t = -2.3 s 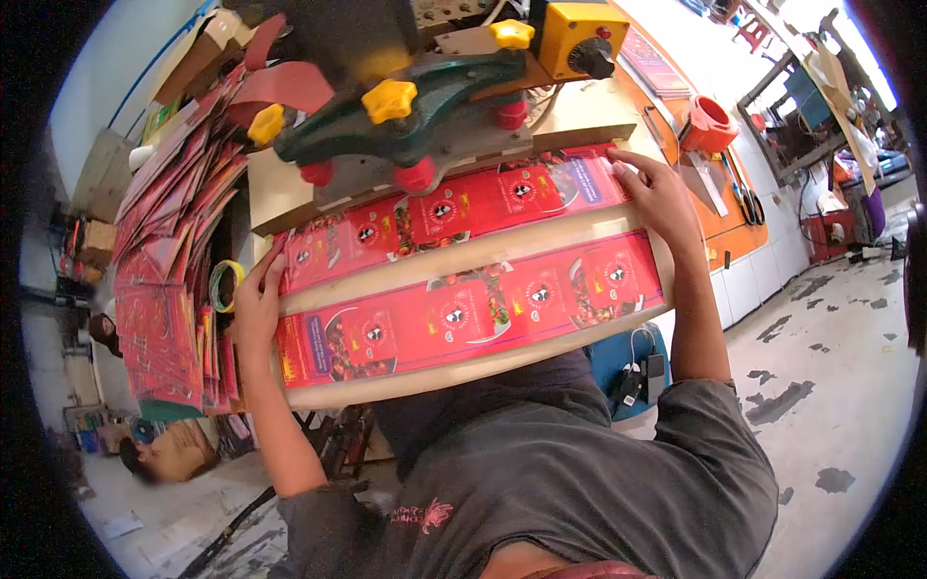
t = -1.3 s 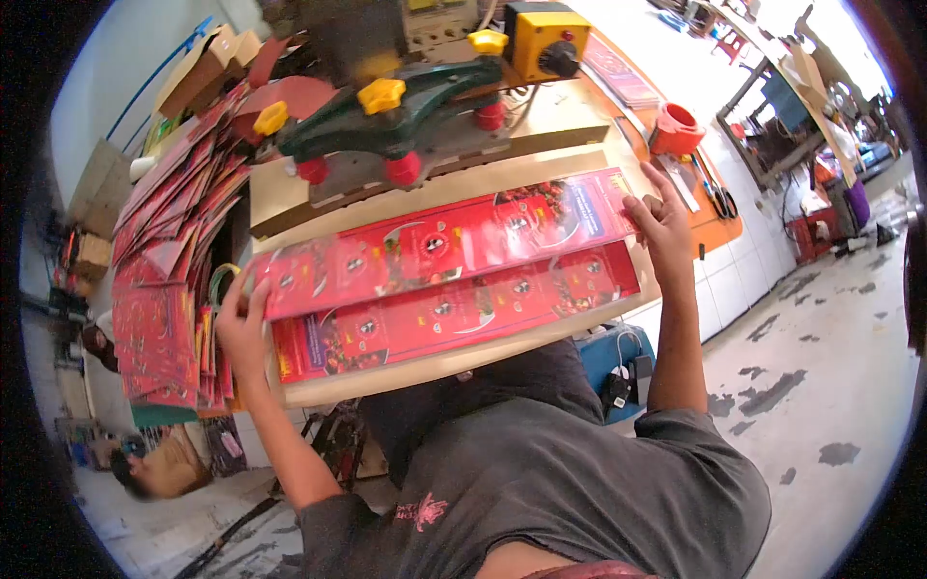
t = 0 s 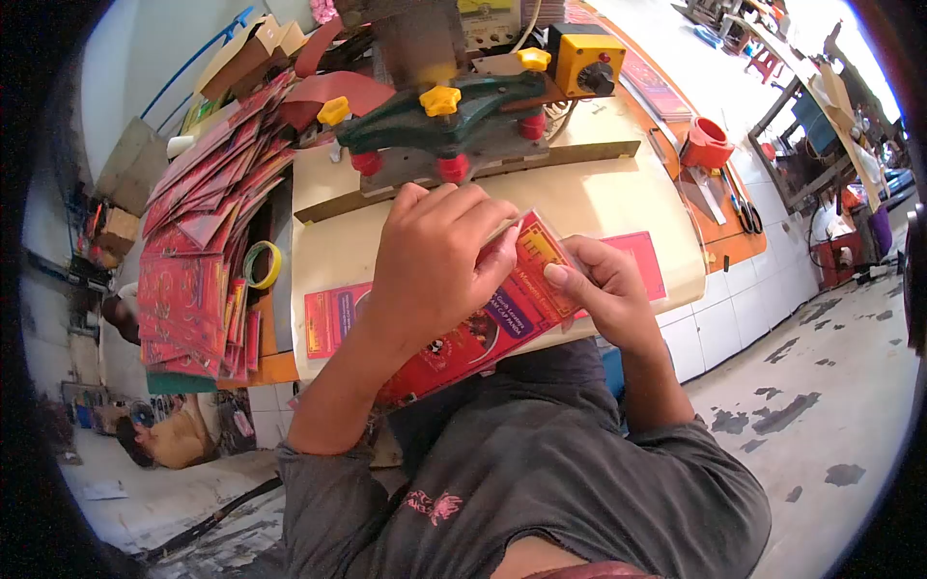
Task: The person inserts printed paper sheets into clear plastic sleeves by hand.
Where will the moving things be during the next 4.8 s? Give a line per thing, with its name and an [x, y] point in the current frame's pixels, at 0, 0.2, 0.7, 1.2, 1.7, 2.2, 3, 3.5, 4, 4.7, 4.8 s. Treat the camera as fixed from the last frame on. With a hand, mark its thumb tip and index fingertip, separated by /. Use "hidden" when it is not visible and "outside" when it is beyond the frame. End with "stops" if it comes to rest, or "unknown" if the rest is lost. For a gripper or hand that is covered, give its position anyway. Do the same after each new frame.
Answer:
red printed sheet in clear plastic sleeve: [466, 330] [466, 329] [447, 332] [622, 257] [688, 295] [593, 251] [314, 301] [198, 209] stops
red printed sheet in clear plastic sleeve: [336, 318] [336, 318] [336, 318] [336, 318] [336, 318] [336, 318] [336, 318] [336, 318] [336, 318] [492, 284] [492, 284]
left hand: [507, 236]/[506, 217] [510, 228]/[509, 215] [400, 202]/[393, 191] [149, 351]/[144, 354] [159, 392]/[161, 387] [290, 366]/[284, 354] [261, 344]/[238, 321] [179, 200]/[159, 207] [279, 296]/[268, 286] [307, 330]/[291, 327] [306, 332]/[290, 327]
right hand: [552, 270]/[538, 262] [554, 272]/[538, 267] [566, 275]/[548, 279] [794, 217]/[782, 199] [813, 230]/[803, 215] [760, 210]/[744, 194] [540, 328]/[520, 320] [565, 316]/[548, 314] [663, 242]/[662, 234] [645, 245]/[647, 240] [647, 245]/[648, 239]

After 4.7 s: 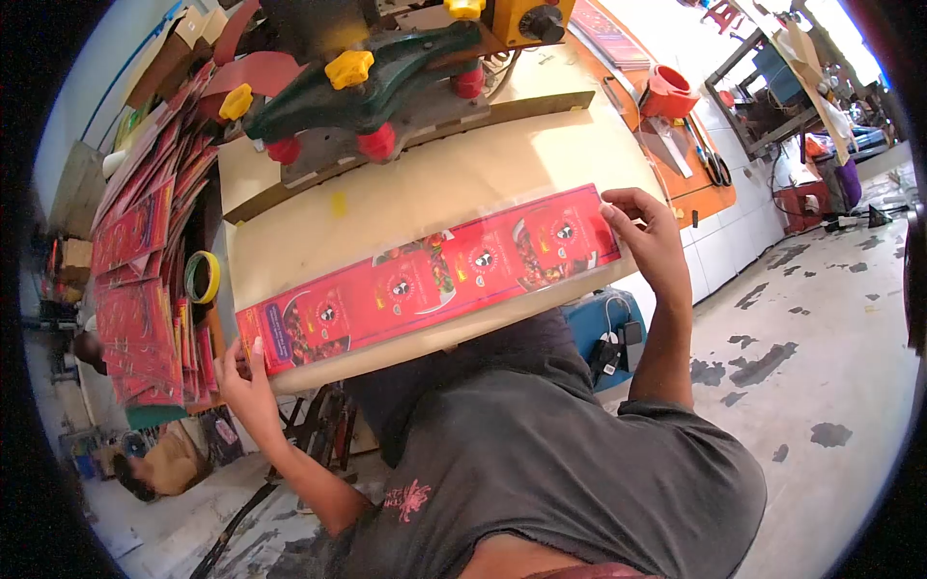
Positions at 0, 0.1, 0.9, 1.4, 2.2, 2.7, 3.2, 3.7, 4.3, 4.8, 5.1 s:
red printed sheet in clear plastic sleeve: [432, 275] [432, 274] [426, 277] [423, 267] [409, 218] [418, 209] [413, 215] [413, 221] [418, 215] [438, 250] [435, 247]
left hand: [254, 343]/[239, 341] [253, 345]/[238, 342] [226, 358]/[217, 347] [216, 358]/[204, 342] [216, 350]/[209, 326] [228, 347]/[213, 322] [229, 354]/[213, 330] [211, 349]/[215, 340] [208, 350]/[219, 354] [215, 348]/[218, 341] [218, 340]/[220, 334]
right hand: [607, 208]/[608, 201] [609, 207]/[609, 200] [609, 203]/[604, 193] [622, 196]/[614, 205] [632, 181]/[619, 165] [649, 172]/[642, 179] [650, 176]/[641, 185] [644, 215]/[653, 174] [641, 213]/[652, 176] [659, 179]/[638, 172] [656, 185]/[637, 193]

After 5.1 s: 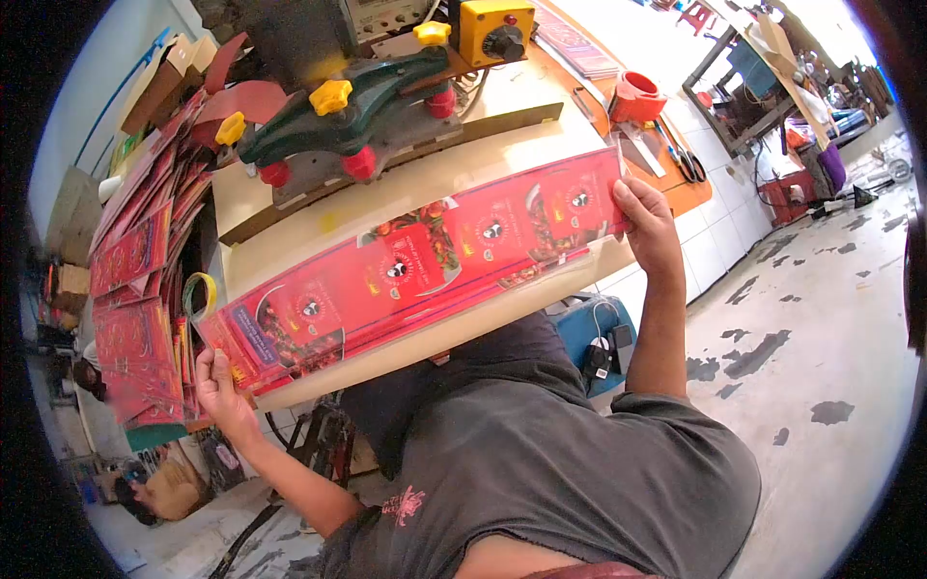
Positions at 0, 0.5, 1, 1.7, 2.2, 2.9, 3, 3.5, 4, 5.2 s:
red printed sheet in clear plastic sleeve: [420, 261] [403, 242] [399, 196] [398, 197] [363, 209] [365, 206] [364, 206] [370, 209] [399, 195] [377, 204]
left hand: [218, 354]/[220, 349] [226, 312]/[214, 294] [241, 268]/[236, 260] [241, 270]/[238, 264] [238, 267]/[236, 261] [242, 267]/[240, 262] [241, 267]/[240, 262] [241, 268]/[241, 261] [243, 264]/[239, 260] [243, 285]/[240, 276]
right hand: [623, 185]/[606, 195] [570, 176]/[571, 165] [548, 143]/[549, 137] [550, 140]/[550, 138] [542, 139]/[542, 134] [541, 140]/[540, 136] [541, 139]/[540, 136] [544, 139]/[542, 138] [549, 140]/[550, 138] [560, 156]/[553, 150]

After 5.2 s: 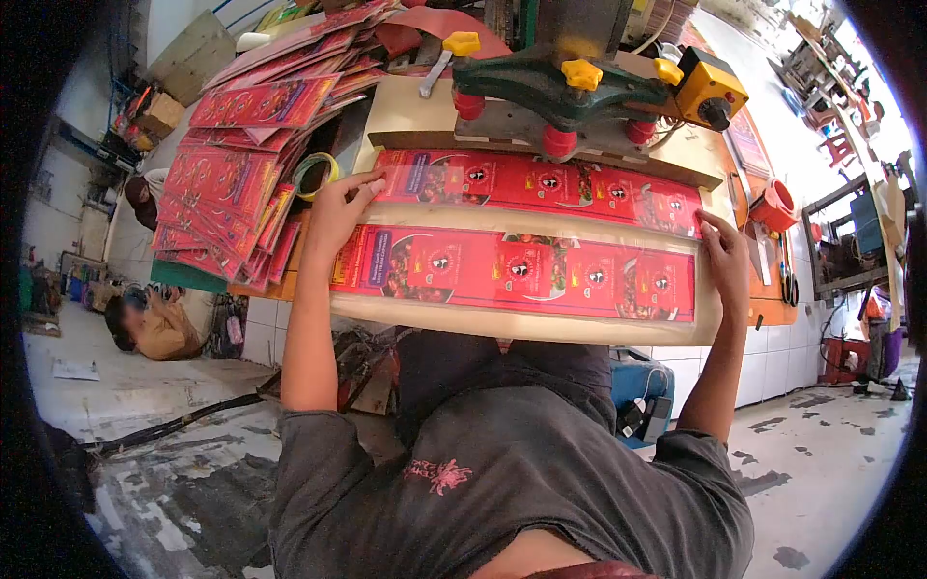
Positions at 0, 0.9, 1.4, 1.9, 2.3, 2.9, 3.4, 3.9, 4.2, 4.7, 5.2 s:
red printed sheet in clear plastic sleeve: [547, 184] [556, 185] [560, 185] [556, 183] [556, 182] [559, 185] [554, 185] [555, 185] [557, 183] [560, 190] [566, 205]
left hand: [379, 186]/[375, 177] [380, 189]/[375, 184] [379, 191]/[373, 187] [379, 190]/[373, 186] [379, 189]/[373, 184] [377, 188]/[373, 183] [389, 165]/[381, 153] [393, 165]/[384, 156] [389, 164]/[380, 153] [388, 168]/[377, 156] [364, 159]/[354, 138]
right hand: [706, 226]/[700, 217] [711, 237]/[705, 226] [711, 237]/[706, 225] [714, 237]/[707, 224] [713, 237]/[707, 226] [715, 234]/[709, 222] [704, 206]/[703, 197] [702, 208]/[703, 201] [709, 205]/[708, 194] [711, 209]/[722, 191] [724, 248]/[708, 236]

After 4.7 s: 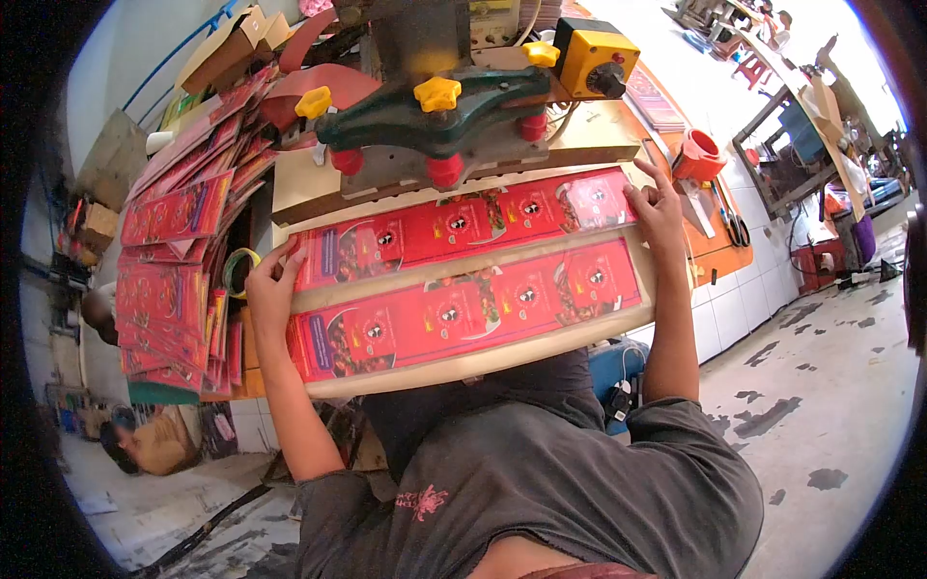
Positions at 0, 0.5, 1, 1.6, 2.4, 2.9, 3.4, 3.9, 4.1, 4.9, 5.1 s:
red printed sheet in clear plastic sleeve: [465, 223] [471, 240] [500, 286] [459, 309] [463, 310] [461, 312] [461, 308] [498, 307] [514, 294] [611, 254] [595, 253]
left hand: [301, 251]/[288, 240] [275, 250]/[261, 232] [322, 273]/[311, 249] [651, 267]/[666, 249] [672, 265]/[657, 245] [679, 264]/[648, 253] [673, 266]/[645, 263] [575, 183]/[586, 226] [299, 148]/[340, 185] [91, 410]/[99, 408] [125, 395]/[124, 380]
right hand: [628, 187]/[635, 164] [649, 226]/[630, 217] [645, 261]/[624, 240] [630, 299]/[614, 274] [623, 302]/[610, 286] [622, 304]/[609, 291] [617, 312]/[608, 299] [632, 311]/[618, 294] [676, 297]/[659, 272] [780, 276]/[770, 259] [767, 267]/[754, 249]

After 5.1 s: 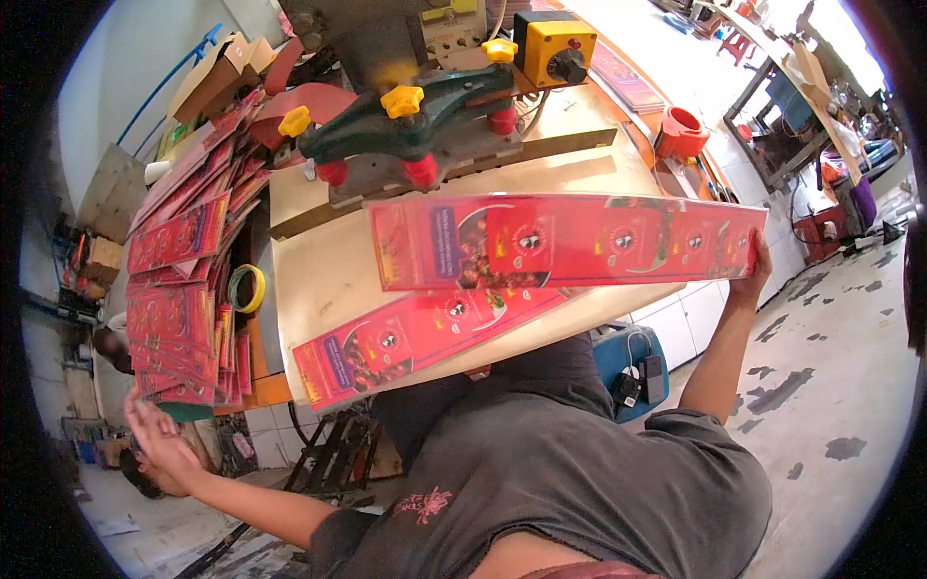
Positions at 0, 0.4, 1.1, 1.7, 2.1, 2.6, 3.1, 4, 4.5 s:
red printed sheet in clear plastic sleeve: [587, 240] [494, 248] [242, 385] [320, 276] [425, 286] [458, 292] [466, 273] [439, 286] [468, 282]
left hand: [140, 409]/[139, 395] [295, 424]/[290, 392] [215, 426]/[211, 404] [248, 399]/[247, 410] [300, 347]/[295, 356] [354, 305]/[342, 304] [236, 279]/[238, 266] [240, 280]/[252, 276] [233, 280]/[241, 269]
right hand: [761, 236]/[746, 219] [719, 224]/[702, 202] [510, 380]/[489, 356] [560, 323]/[540, 309] [655, 203]/[638, 153] [632, 210]/[610, 198] [706, 208]/[690, 193] [697, 207]/[678, 196] [686, 205]/[662, 183]

